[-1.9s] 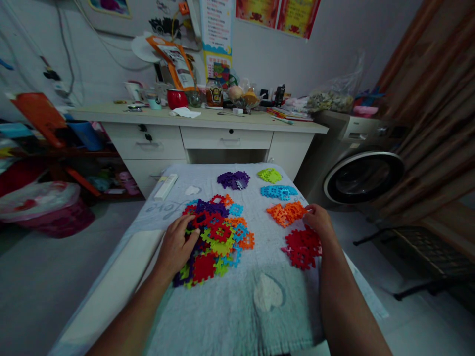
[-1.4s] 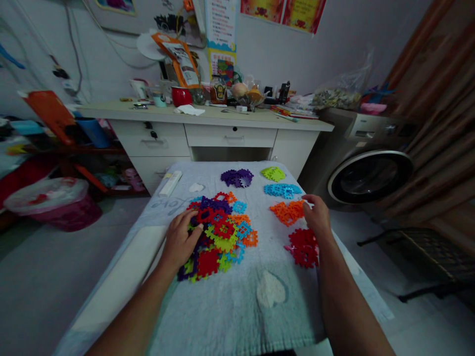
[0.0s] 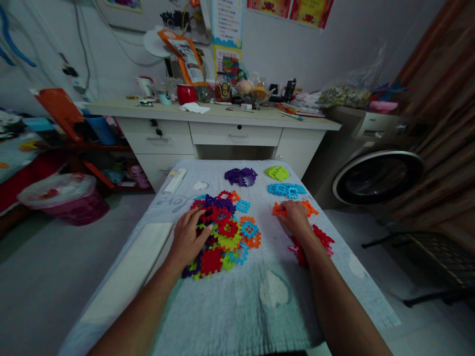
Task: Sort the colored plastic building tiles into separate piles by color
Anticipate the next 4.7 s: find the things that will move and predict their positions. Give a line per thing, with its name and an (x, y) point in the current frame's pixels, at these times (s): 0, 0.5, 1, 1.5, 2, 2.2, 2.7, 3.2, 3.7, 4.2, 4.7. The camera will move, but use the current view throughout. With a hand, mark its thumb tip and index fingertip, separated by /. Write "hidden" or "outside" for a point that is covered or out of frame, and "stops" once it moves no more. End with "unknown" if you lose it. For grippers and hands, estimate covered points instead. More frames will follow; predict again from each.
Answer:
right hand: (279, 214)/(279, 212) (279, 214)/(280, 214) (284, 213)/(277, 208) (289, 212)/(279, 206) (289, 206)/(285, 191) (286, 206)/(285, 190) (282, 209)/(276, 199) (281, 207)/(278, 205) (287, 216)/(285, 213) (255, 230)/(253, 221) (254, 227)/(253, 225)

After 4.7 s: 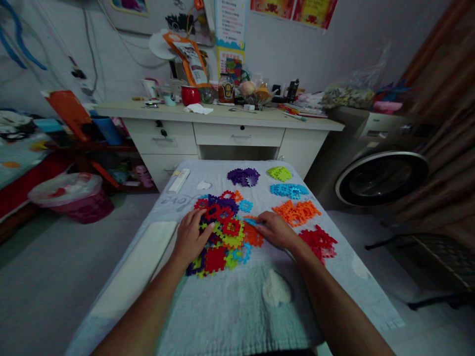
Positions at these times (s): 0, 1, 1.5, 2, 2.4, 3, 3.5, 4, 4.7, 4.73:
light blue square tile: (252, 222) (289, 184) (285, 185) (287, 188) hidden hidden hidden hidden hidden hidden
right hand: (257, 227)/(256, 225) (293, 184)/(292, 187) (287, 180)/(286, 183) (296, 181)/(295, 183) (288, 185)/(285, 180) (292, 181)/(288, 180) (290, 195)/(297, 190) (293, 197)/(299, 188) (283, 190)/(281, 180) (284, 190)/(283, 179)

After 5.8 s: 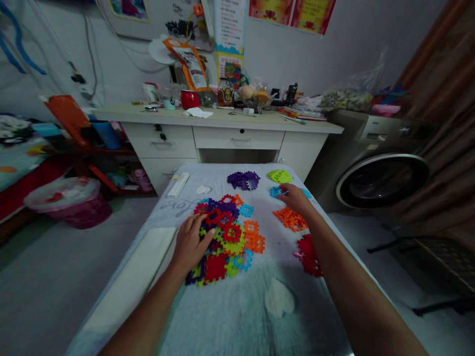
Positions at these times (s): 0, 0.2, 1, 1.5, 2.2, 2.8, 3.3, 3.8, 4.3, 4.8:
light blue square tile: (246, 211) (247, 210) (298, 187) (297, 192) (302, 194) (302, 194) (302, 194) (302, 194) hidden hidden
right hand: (279, 195)/(278, 190) (252, 213)/(251, 206) (297, 191)/(301, 187) (300, 188)/(301, 190) (288, 207)/(288, 211) (315, 202)/(309, 205) (312, 205)/(305, 207) (313, 211)/(307, 206) (327, 216)/(321, 216) (304, 246)/(306, 236)

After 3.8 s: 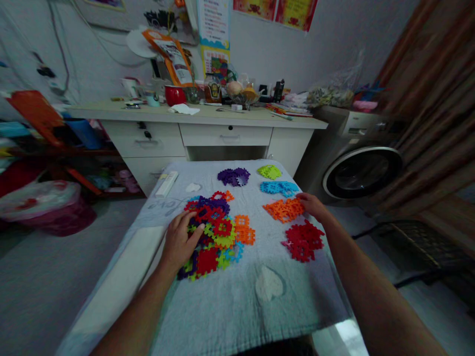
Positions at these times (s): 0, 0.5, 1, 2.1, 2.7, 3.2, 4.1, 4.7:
orange square tile: (246, 234) (246, 234) (246, 234) (244, 235) (245, 234) (266, 212) (270, 209) (271, 208)
right hand: (300, 202)/(294, 198) (311, 206)/(307, 206) (291, 235)/(293, 226) (245, 241)/(243, 239) (248, 241)/(245, 236) (270, 210)/(266, 213) (271, 212)/(268, 209) (252, 244)/(248, 229)

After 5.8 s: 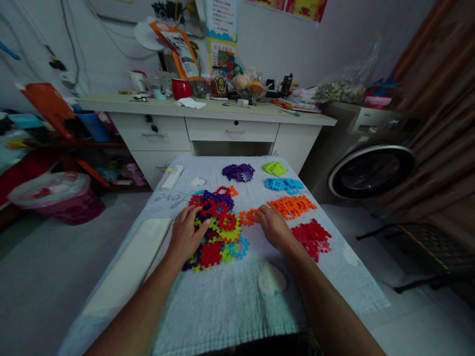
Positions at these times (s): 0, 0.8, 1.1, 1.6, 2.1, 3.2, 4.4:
orange square tile: (255, 215) (299, 203) (299, 204) (295, 204) hidden hidden hidden
orange square tile: (246, 218) (246, 218) (246, 218) (246, 218) (246, 218) (274, 203) hidden
right hand: (258, 212)/(256, 217) (309, 199)/(308, 200) (308, 202)/(306, 198) (298, 206)/(292, 202) (295, 203)/(290, 197) (273, 209)/(274, 201) (262, 212)/(261, 207)

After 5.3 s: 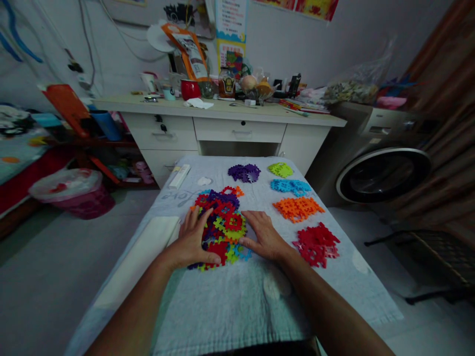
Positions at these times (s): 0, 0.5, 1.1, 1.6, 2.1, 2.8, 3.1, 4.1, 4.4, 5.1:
red cut-out tile: (234, 222) (234, 222) (235, 221) (237, 220) (246, 215) (325, 234) (328, 238) (330, 234) (325, 235) (325, 235)
red solid square tile: (217, 252) (218, 244) (212, 227) stops
left hand: (217, 258)/(211, 210) (223, 250)/(214, 210) (217, 223)/(211, 208) (217, 219)/(212, 206) stops
right hand: (239, 242)/(240, 214) (239, 235)/(235, 217) (237, 235)/(237, 217) (240, 230)/(239, 214) (251, 226)/(249, 209) (327, 238)/(325, 230) (331, 244)/(331, 237) (324, 234)/(321, 228) (265, 229)/(261, 220) (246, 216)/(249, 215)

